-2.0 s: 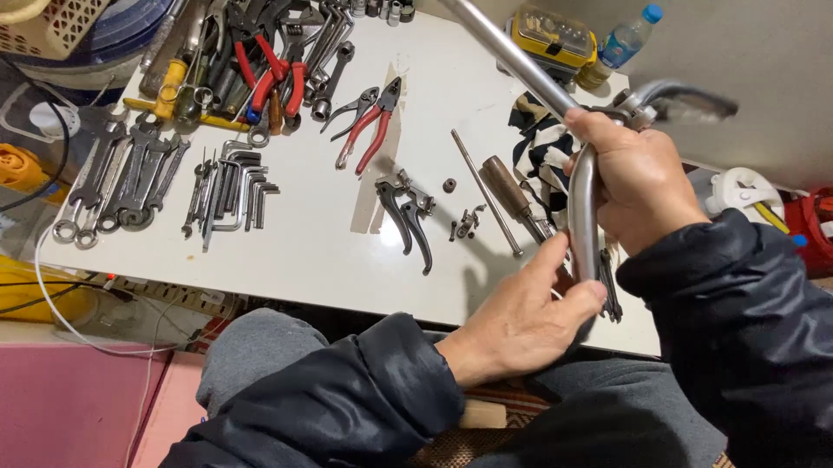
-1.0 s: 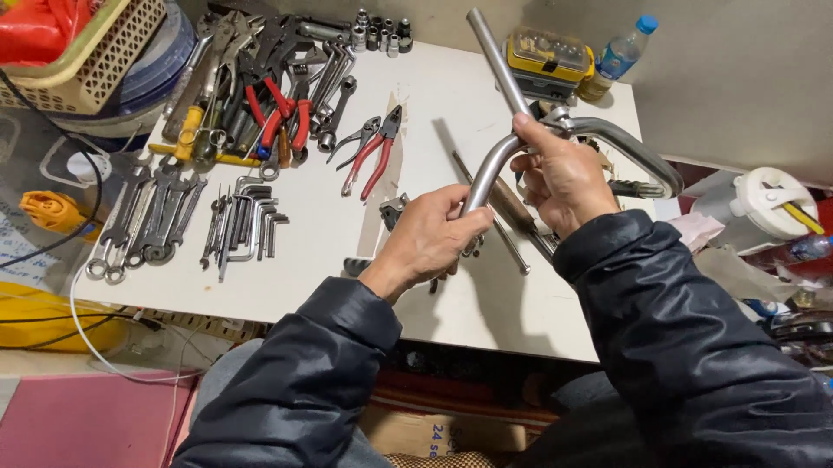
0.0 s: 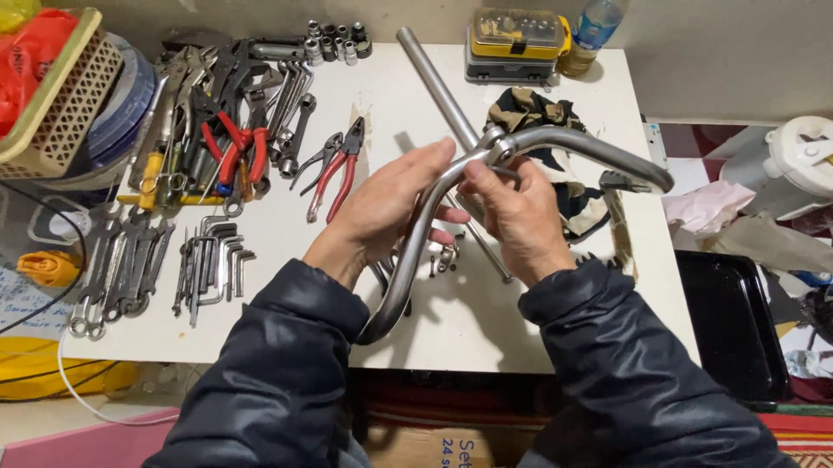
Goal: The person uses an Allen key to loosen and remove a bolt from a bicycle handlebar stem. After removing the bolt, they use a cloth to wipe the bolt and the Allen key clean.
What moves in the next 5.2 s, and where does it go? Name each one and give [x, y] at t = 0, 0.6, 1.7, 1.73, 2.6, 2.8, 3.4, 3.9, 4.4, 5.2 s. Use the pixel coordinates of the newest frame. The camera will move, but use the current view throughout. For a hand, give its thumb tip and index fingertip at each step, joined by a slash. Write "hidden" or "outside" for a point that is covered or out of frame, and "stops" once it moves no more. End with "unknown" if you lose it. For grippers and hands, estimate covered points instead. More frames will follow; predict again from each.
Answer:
chrome bicycle handlebar with stem: [496, 148] [487, 164] stops
black Allen key: hidden hidden [545, 195] [545, 195] [513, 213] [515, 214] [519, 205] [518, 210] [513, 207] [514, 202]
left hand: [455, 139]/[458, 148] [472, 165]/[479, 134] [484, 176]/[479, 136] stops
right hand: [463, 157]/[482, 168] [470, 193]/[484, 183] [570, 199]/[577, 193] [571, 202]/[580, 197] [523, 249]/[530, 247] [518, 247]/[532, 243] [528, 258]/[529, 235] [521, 251]/[530, 223] [536, 233]/[517, 263] [524, 259]/[526, 227]

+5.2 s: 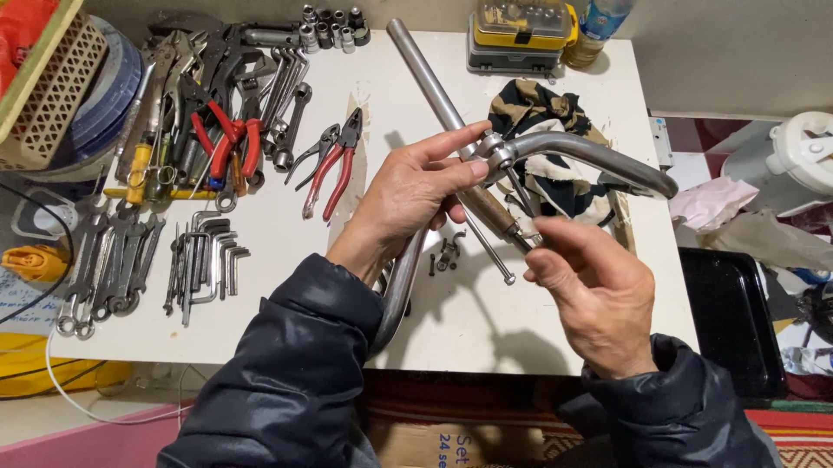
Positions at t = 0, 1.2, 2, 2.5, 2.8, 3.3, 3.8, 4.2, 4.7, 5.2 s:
black Allen key: [523, 198] [537, 210] [529, 211] [529, 208] [529, 206] [534, 212] [528, 209] [536, 220] [535, 212] [530, 211]
right hand: [533, 259]/[536, 224] [549, 239]/[599, 213] [550, 243]/[520, 262] [536, 244]/[531, 233] [540, 238]/[552, 223] [541, 234]/[570, 221] [521, 270]/[523, 235] [528, 248]/[530, 237] [552, 236]/[565, 209] [546, 259]/[547, 249]

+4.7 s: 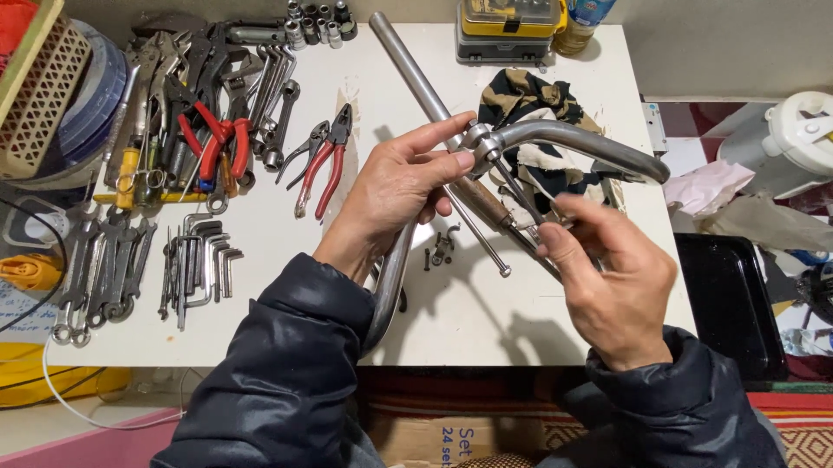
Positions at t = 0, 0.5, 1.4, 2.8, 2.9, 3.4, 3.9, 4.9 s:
black Allen key: [525, 203] [518, 202] [527, 202] [523, 198] [525, 199] [537, 243] [513, 251] [480, 263]
short silver clamp bolt: [502, 173] [499, 172] [504, 171] [503, 176] [506, 174] [517, 224] [466, 251] [462, 249]
right hand: [543, 226]/[555, 198] [536, 250]/[537, 240] [554, 219]/[516, 220] [522, 203]/[509, 164] [528, 209]/[515, 171] [540, 252]/[525, 217] [483, 278]/[474, 249] [481, 270]/[477, 260]

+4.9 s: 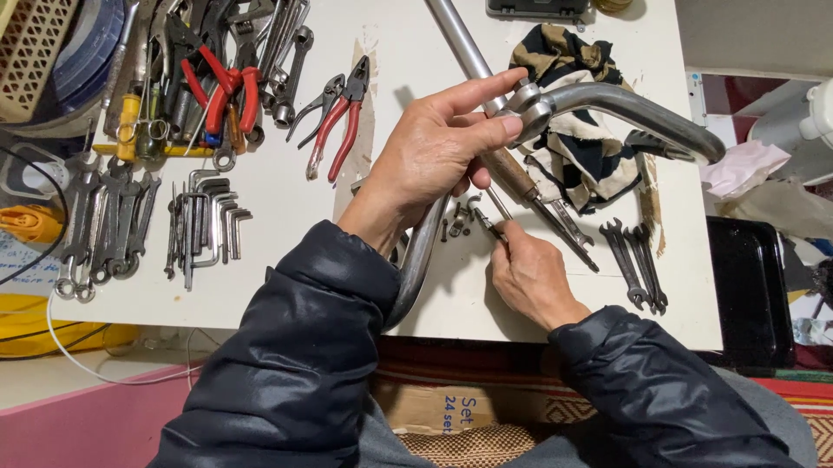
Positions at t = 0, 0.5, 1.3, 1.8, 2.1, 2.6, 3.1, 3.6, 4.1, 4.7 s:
black Allen key: [500, 237] [496, 231] [526, 205] [565, 170] [587, 118] [545, 188] [520, 230] hidden hidden [498, 241]
small metal nut: [523, 82] [523, 83] [524, 84] [513, 85] [516, 84] hidden hidden hidden [477, 235] [477, 235]
left hand: [518, 124]/[523, 72] [519, 125]/[524, 72] [521, 127]/[525, 70] [520, 122]/[526, 76] [515, 124]/[528, 73] [519, 119]/[529, 70] [517, 124]/[523, 89] [515, 124]/[523, 96] [513, 125]/[522, 97] [494, 138]/[503, 96]
right hand: [501, 243]/[497, 233] [490, 231]/[504, 238] [493, 225]/[504, 236] [574, 117]/[576, 100] [526, 97]/[548, 71] [528, 83]/[528, 83] [510, 236]/[516, 228] [488, 250]/[483, 233] [498, 239]/[503, 230] [505, 245]/[513, 251]

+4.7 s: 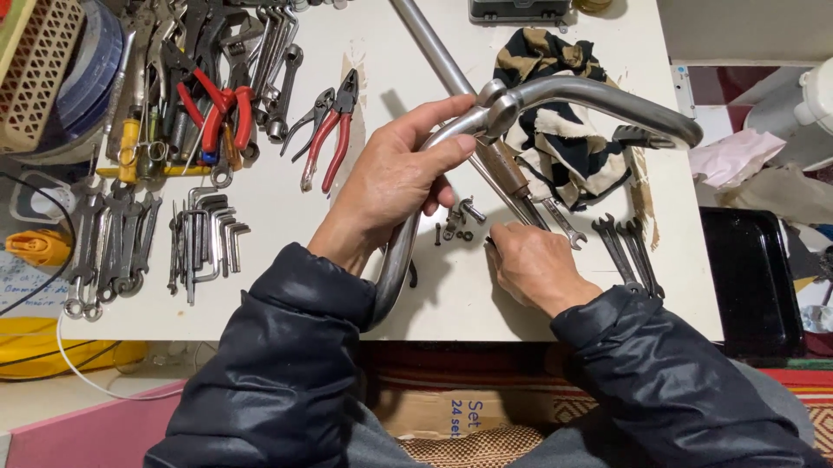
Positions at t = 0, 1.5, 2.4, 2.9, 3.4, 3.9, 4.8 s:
chrome bicycle handlebar with stem: [496, 108] [440, 93] [440, 93] [438, 63] [439, 49] stops
black Allen key: [491, 242] [515, 262] stops
black and white striped cloth: [569, 149] [569, 149] [569, 149] [570, 128] [608, 126] [782, 148] [605, 225]
left hand: [471, 142]/[479, 100] [409, 130]/[410, 94] [403, 190]/[403, 171] [372, 146]/[376, 120] [367, 119]/[355, 88] [485, 179]/[483, 166] [559, 228]/[573, 199]
right hand: [498, 246]/[507, 251] [534, 217]/[540, 197] [572, 191]/[596, 166] [576, 166]/[595, 156] [643, 129]/[631, 96] outside/[788, 60] [599, 265]/[581, 203]

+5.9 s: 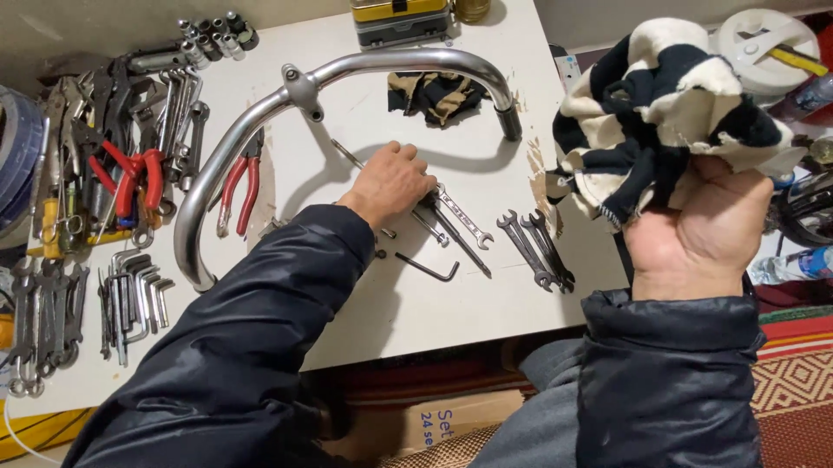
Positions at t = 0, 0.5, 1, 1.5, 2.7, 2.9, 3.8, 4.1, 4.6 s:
black and white striped cloth: [664, 117] [674, 120] [678, 118] [690, 111] [660, 119] [653, 121] [465, 219] [384, 252] [393, 228]
wooden-handled screwdriver: [433, 208] [436, 197] [469, 251] [493, 205] [492, 191] [492, 191] [492, 191] [492, 191] hidden
long steel stem bolt: [354, 159] [354, 159] [354, 159] [354, 159] [354, 159] [384, 193] [356, 221] [379, 179] [332, 277]
left hand: [412, 192]/[419, 189] [416, 185]/[415, 192] [480, 266]/[460, 265] [518, 210]/[490, 226] [420, 207]/[392, 226] [411, 215]/[403, 229] [371, 267]/[378, 280] [356, 254]/[378, 264] [361, 272]/[379, 294]
right hand: [748, 121]/[707, 90] [734, 117]/[713, 76] [743, 124]/[728, 84] [757, 122]/[725, 60] [710, 137]/[691, 77] [709, 133]/[685, 117] [465, 224]/[441, 181] [379, 279]/[377, 246] [335, 218]/[329, 232]

